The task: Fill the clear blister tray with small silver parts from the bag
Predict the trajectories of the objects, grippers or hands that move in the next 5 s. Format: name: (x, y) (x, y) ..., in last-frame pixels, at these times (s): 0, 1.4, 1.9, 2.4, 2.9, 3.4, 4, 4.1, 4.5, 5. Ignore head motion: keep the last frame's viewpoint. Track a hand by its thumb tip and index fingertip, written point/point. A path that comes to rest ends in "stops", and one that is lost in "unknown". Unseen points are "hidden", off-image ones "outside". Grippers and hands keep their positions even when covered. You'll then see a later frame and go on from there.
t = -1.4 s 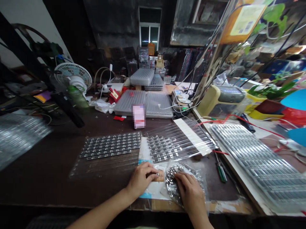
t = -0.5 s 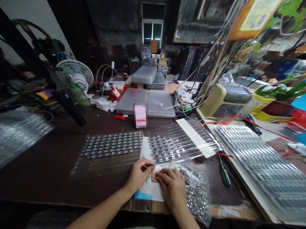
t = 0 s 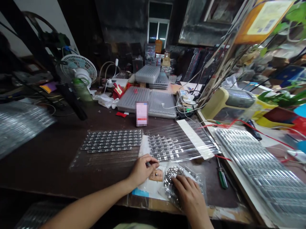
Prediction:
small silver metal part: (157, 165) (132, 147) hidden hidden hidden hidden hidden hidden hidden hidden
small silver metal part: hidden hidden (152, 136) (151, 163) (157, 174) (157, 172) (153, 162) (154, 162) (163, 175) (162, 177)
left hand: (158, 164)/(160, 164) (133, 146)/(135, 146) (152, 134)/(152, 135) (151, 165)/(153, 163) (156, 174)/(159, 174) (155, 170)/(158, 170) (153, 162)/(154, 162) (155, 162)/(156, 161) (163, 177)/(166, 175) (163, 178)/(166, 178)
right hand: (181, 184)/(172, 178) (158, 174)/(156, 173) (174, 179)/(165, 169) (176, 179)/(172, 176) (178, 179)/(173, 174) (164, 175)/(163, 175) (177, 182)/(167, 174) (181, 185)/(172, 178) (177, 180)/(175, 179) (176, 181)/(175, 180)

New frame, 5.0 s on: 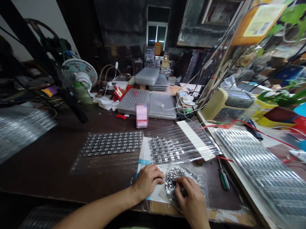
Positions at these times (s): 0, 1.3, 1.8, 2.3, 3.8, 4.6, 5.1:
small silver metal part: hidden (145, 145) (155, 169) (157, 177) (153, 167) (163, 178) (157, 167)
left hand: (164, 181)/(166, 180) (145, 145)/(148, 144) (155, 170)/(158, 170) (156, 176)/(160, 176) (152, 166)/(155, 166) (163, 179)/(165, 178) (154, 166)/(157, 166)
right hand: (177, 183)/(176, 182) (177, 183)/(166, 173) (178, 180)/(174, 174) (179, 180)/(174, 174) (168, 178)/(161, 170) (178, 182)/(175, 179) (173, 180)/(169, 177)

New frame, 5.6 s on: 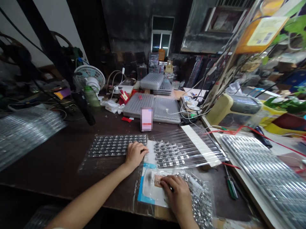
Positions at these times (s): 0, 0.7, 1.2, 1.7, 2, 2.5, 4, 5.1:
small silver metal part: hidden (160, 137) (158, 171) (162, 180) (162, 181) (158, 167) (168, 184) hidden
left hand: (148, 151)/(148, 151) (161, 137)/(161, 138) (158, 172)/(160, 169) (162, 180)/(164, 181) (162, 180)/(164, 181) (157, 168)/(158, 169) (168, 186)/(171, 185) (156, 142)/(157, 143)
right hand: (163, 180)/(162, 179) (190, 193)/(178, 181) (182, 184)/(179, 181) (183, 185)/(179, 182) (174, 181)/(173, 181) (172, 183)/(166, 175) (186, 185)/(180, 179) (173, 182)/(167, 174)

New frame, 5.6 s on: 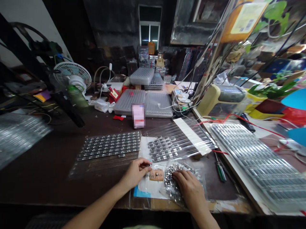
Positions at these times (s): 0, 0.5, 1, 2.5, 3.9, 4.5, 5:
small silver metal part: (151, 166) (157, 174) (156, 172) (162, 175) hidden hidden hidden
small silver metal part: hidden hidden hidden hidden (146, 140) (150, 164) (156, 174)
left hand: (150, 167)/(152, 165) (156, 174)/(159, 174) (155, 170)/(158, 170) (163, 177)/(165, 176) (146, 140)/(147, 140) (150, 165)/(152, 163) (155, 174)/(160, 172)
right hand: (176, 176)/(173, 174) (177, 174)/(174, 172) (163, 173)/(164, 174) (176, 175)/(172, 170) (158, 173)/(154, 171) (175, 177)/(169, 174) (176, 174)/(171, 170)

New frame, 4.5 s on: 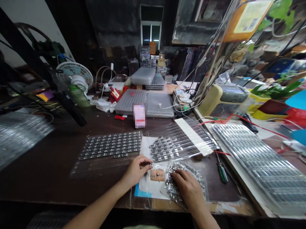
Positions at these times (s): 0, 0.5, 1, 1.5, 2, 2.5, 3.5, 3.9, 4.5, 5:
small silver metal part: (151, 164) (157, 174) (154, 163) (152, 163) (152, 163) (152, 162) (164, 175) (164, 175) (129, 152) hidden
left hand: (151, 165)/(153, 163) (156, 174)/(161, 173) (154, 165)/(157, 164) (152, 162)/(154, 162) (152, 163)/(154, 162) (152, 163)/(154, 162) (164, 178)/(167, 175) (165, 178)/(167, 177) (131, 151)/(132, 150) (151, 144)/(152, 145)
right hand: (176, 177)/(170, 174) (177, 175)/(172, 170) (163, 173)/(163, 174) (172, 180)/(164, 172) (173, 188)/(172, 187) (182, 168)/(183, 165) (177, 183)/(173, 176) (178, 180)/(174, 175) (157, 173)/(155, 172) (182, 182)/(171, 174)

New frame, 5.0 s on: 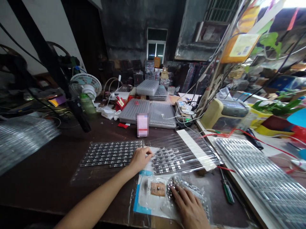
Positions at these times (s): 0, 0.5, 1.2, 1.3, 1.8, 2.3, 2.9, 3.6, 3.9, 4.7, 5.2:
small silver metal part: (152, 155) (149, 172) (158, 188) (159, 188) (153, 176) (163, 182) (164, 190) (130, 161) hidden hidden hidden
small silver metal part: hidden hidden hidden hidden hidden hidden hidden hidden (155, 158) (154, 177) (158, 188)
left hand: (153, 155)/(154, 155) (149, 175)/(151, 173) (157, 188)/(161, 189) (157, 188)/(161, 188) (152, 175)/(153, 176) (162, 182)/(164, 181) (165, 193)/(167, 192) (130, 161)/(132, 160) (155, 158)/(155, 159) (153, 178)/(155, 176) (158, 189)/(161, 187)
right hand: (183, 199)/(172, 188) (176, 193)/(173, 190) (173, 193)/(171, 193) (170, 191)/(169, 192) (165, 188)/(160, 182) (176, 195)/(173, 190) (178, 193)/(175, 192) (158, 186)/(155, 186) (161, 187)/(156, 185) (178, 195)/(173, 190) (180, 192)/(175, 184)

